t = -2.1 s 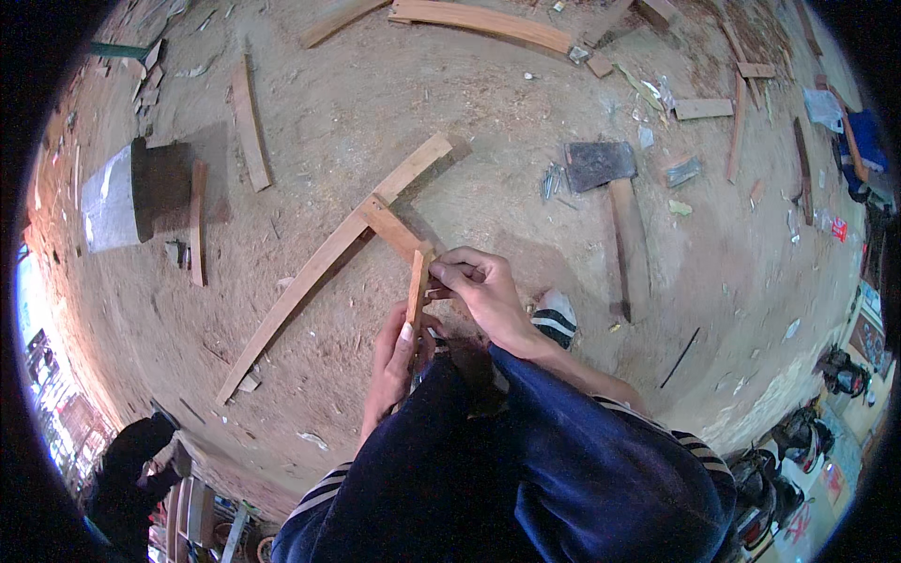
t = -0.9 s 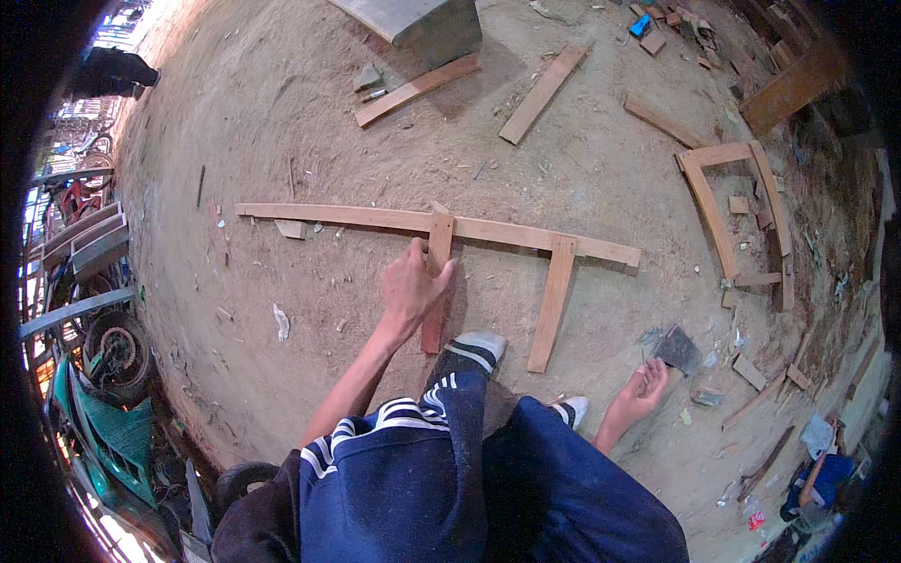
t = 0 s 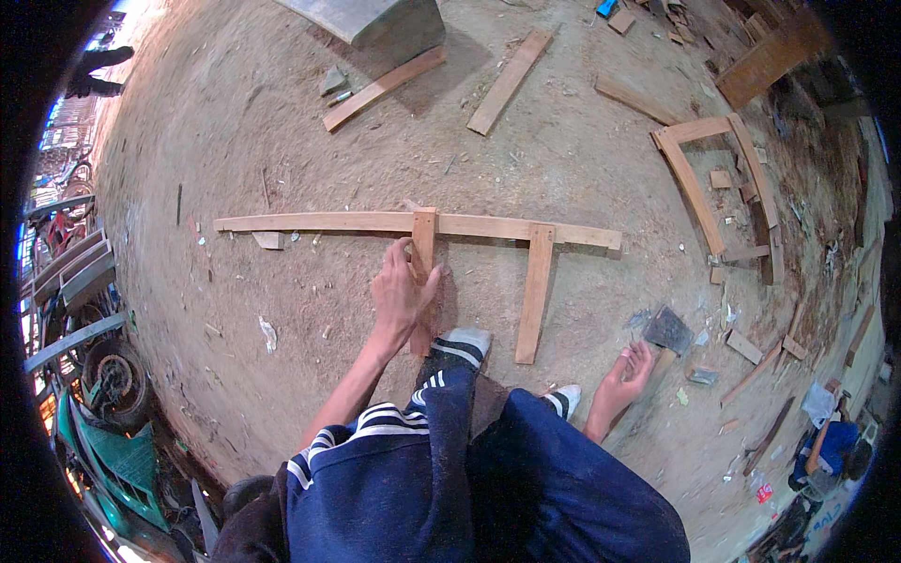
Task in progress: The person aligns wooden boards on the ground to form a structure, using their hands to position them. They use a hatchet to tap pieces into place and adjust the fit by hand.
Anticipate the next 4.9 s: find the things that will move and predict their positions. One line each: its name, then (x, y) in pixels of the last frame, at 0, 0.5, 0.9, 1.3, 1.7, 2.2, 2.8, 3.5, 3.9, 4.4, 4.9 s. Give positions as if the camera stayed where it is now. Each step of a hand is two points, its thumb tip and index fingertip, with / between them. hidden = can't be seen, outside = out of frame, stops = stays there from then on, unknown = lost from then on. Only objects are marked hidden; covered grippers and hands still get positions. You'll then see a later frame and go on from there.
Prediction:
left hand: (434, 269)/(407, 242) (428, 263)/(406, 244) (428, 269)/(408, 259) (428, 265)/(406, 259) (429, 265)/(406, 259) (424, 266)/(404, 260) (427, 264)/(405, 259) (432, 263)/(409, 259) (437, 261)/(415, 256) stops

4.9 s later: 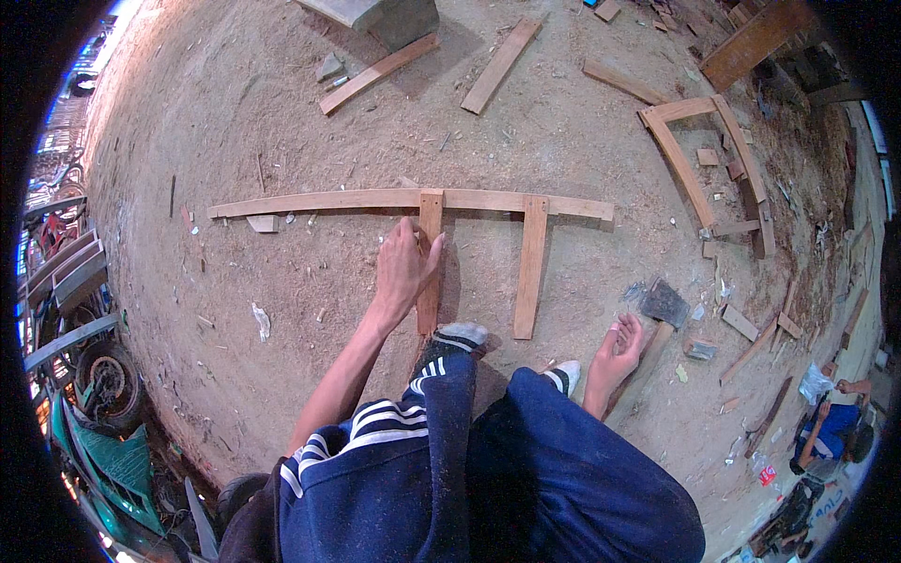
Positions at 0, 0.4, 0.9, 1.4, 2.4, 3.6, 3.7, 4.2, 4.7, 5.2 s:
small metal nail: hidden hidden hidden hidden hidden (635, 318) (628, 310) (626, 279) (619, 256) (593, 258)
left hand: (440, 239)/(416, 232) (435, 247)/(408, 236) (412, 356)/(431, 336) (411, 347)/(421, 335) (450, 217)/(456, 185) (441, 211)/(435, 185) (437, 212)/(431, 189) (453, 207)/(440, 183) (454, 212)/(442, 187) (410, 205)/(393, 177)
right hand: (615, 325)/(628, 314) (617, 328)/(628, 315) (619, 325)/(631, 314) (614, 329)/(627, 317) (643, 301)/(645, 293) (636, 328)/(641, 324) (629, 316)/(634, 311) (641, 290)/(638, 280) (634, 267)/(633, 253) (613, 265)/(607, 252)

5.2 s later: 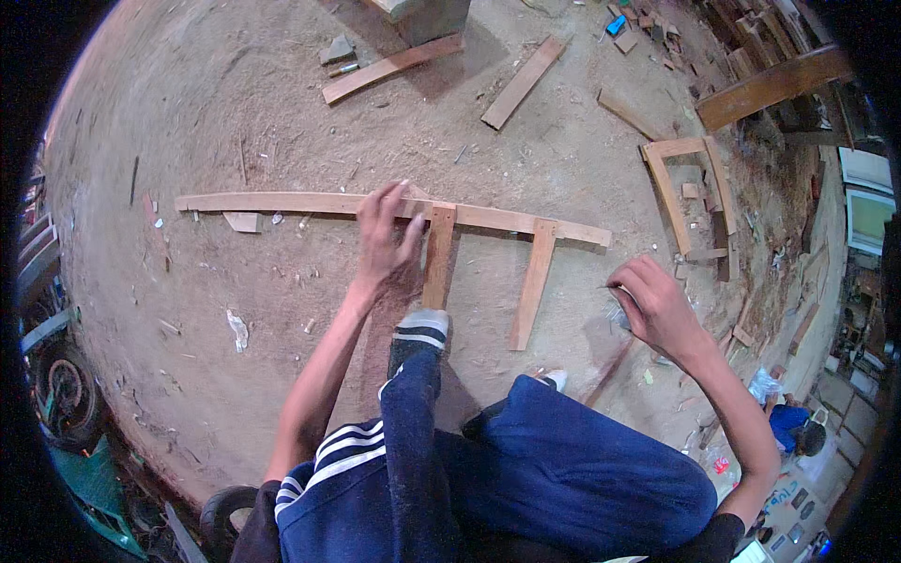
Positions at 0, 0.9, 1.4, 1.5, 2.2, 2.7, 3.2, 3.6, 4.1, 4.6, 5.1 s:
small metal nail: (605, 287) (467, 278) (451, 261) (455, 245) (456, 221) (445, 222) stops
left hand: (418, 216)/(405, 184) (410, 228)/(414, 208) (427, 249)/(433, 214) (429, 248)/(434, 211) (434, 246)/(420, 194) (433, 252)/(428, 208) (441, 229)/(441, 214) (442, 231)/(444, 216) (447, 226)/(448, 214) (438, 225)/(436, 217) (436, 226)/(437, 217)
right hand: (621, 294)/(620, 284) (489, 297)/(479, 279) (465, 280)/(457, 266) (465, 262)/(461, 247) (459, 228)/(470, 218) (449, 226)/(453, 217) (452, 228)/(453, 217) (558, 288)/(558, 279) (656, 377)/(661, 368) (604, 371)/(629, 373) (617, 364)/(639, 361)

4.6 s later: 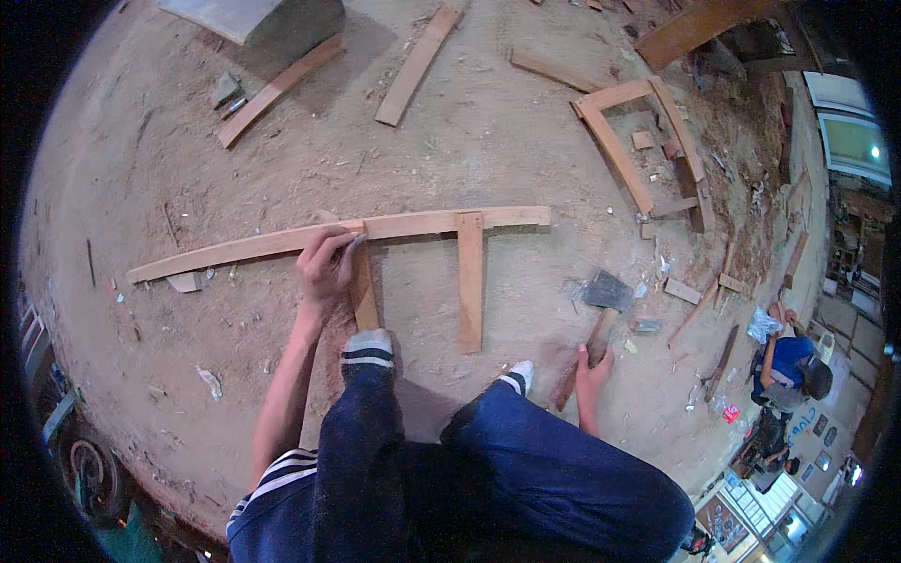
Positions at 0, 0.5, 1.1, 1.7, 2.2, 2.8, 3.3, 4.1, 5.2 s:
hatchet with wooden handle: (601, 324) (608, 318) (640, 329) (406, 298) (383, 275) (380, 273) (408, 272) (390, 282) (383, 270)
right hand: (581, 347)/(609, 344) (594, 338)/(618, 330) (671, 330)/(659, 312) (463, 308)/(451, 266) (429, 290)/(426, 255) (425, 294)/(421, 258) (437, 287)/(442, 251) (431, 298)/(419, 254) (424, 287)/(418, 251)

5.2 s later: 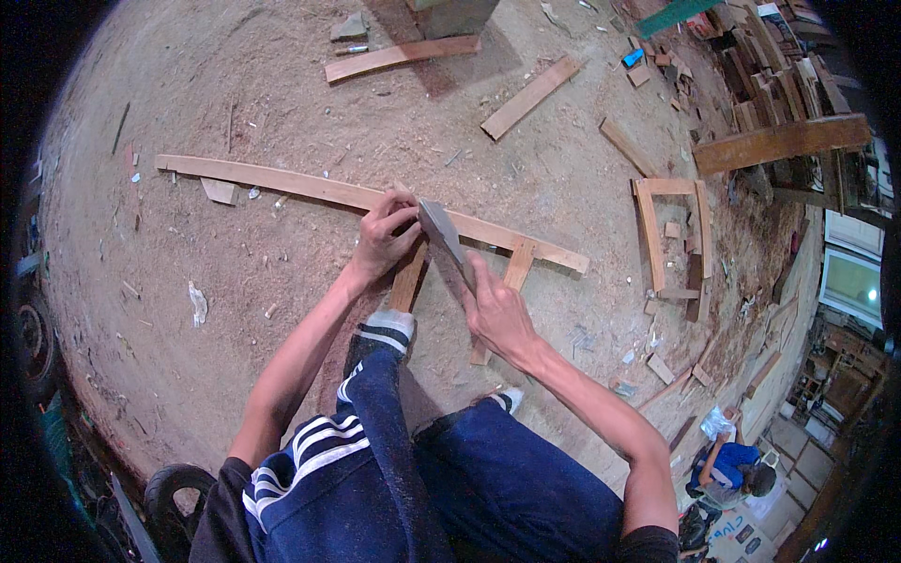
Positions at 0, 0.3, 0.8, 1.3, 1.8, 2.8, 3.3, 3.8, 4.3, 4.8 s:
hatchet with wooden handle: (456, 258) (480, 258) (473, 255) (455, 264) (478, 262) (460, 253) (463, 254) (460, 254) (489, 253) (466, 257)
left hand: (422, 222)/(423, 207) (428, 222)/(426, 207) (423, 231)/(426, 210) (423, 229)/(429, 208) (428, 230)/(431, 208) (421, 232)/(400, 187) (422, 230)/(398, 191) stops
right hand: (466, 289)/(474, 255) (472, 288)/(484, 249) (471, 287)/(483, 244) (473, 294)/(475, 253) (479, 289)/(489, 253) (465, 284)/(476, 252) (466, 285)/(476, 251) (472, 285)/(477, 254) (478, 276)/(488, 244) (472, 285)/(478, 252)

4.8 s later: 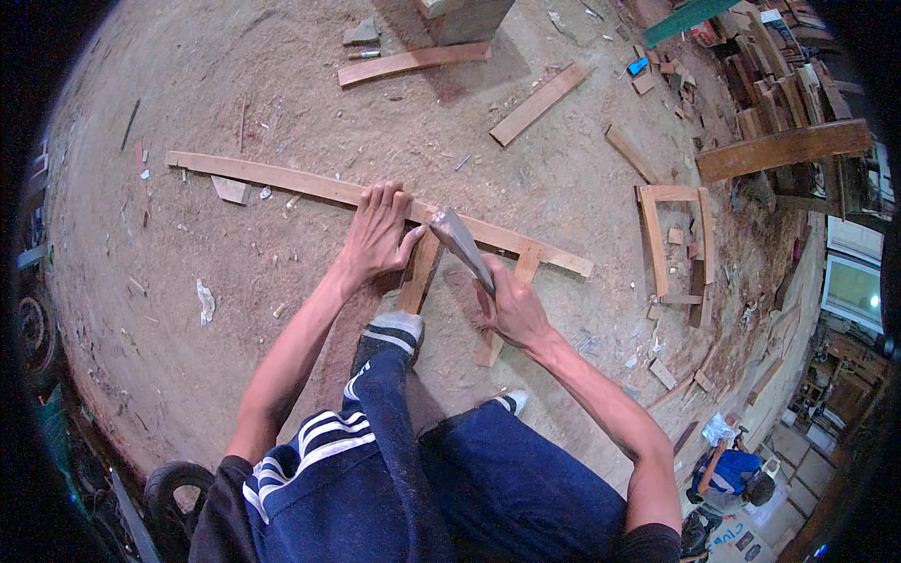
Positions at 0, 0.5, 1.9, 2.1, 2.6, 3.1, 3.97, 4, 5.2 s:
hatchet with wooden handle: (473, 260) (475, 255) (496, 266) (471, 259) (468, 265) (469, 261) (484, 264) (487, 267) (462, 261)
right hand: (479, 287)/(485, 255) (480, 285)/(485, 263) (487, 284)/(499, 261) (475, 291)/(484, 266) (473, 288)/(484, 264) (474, 285)/(486, 266) (471, 285)/(485, 266) (475, 285)/(488, 266) (459, 282)/(475, 263)

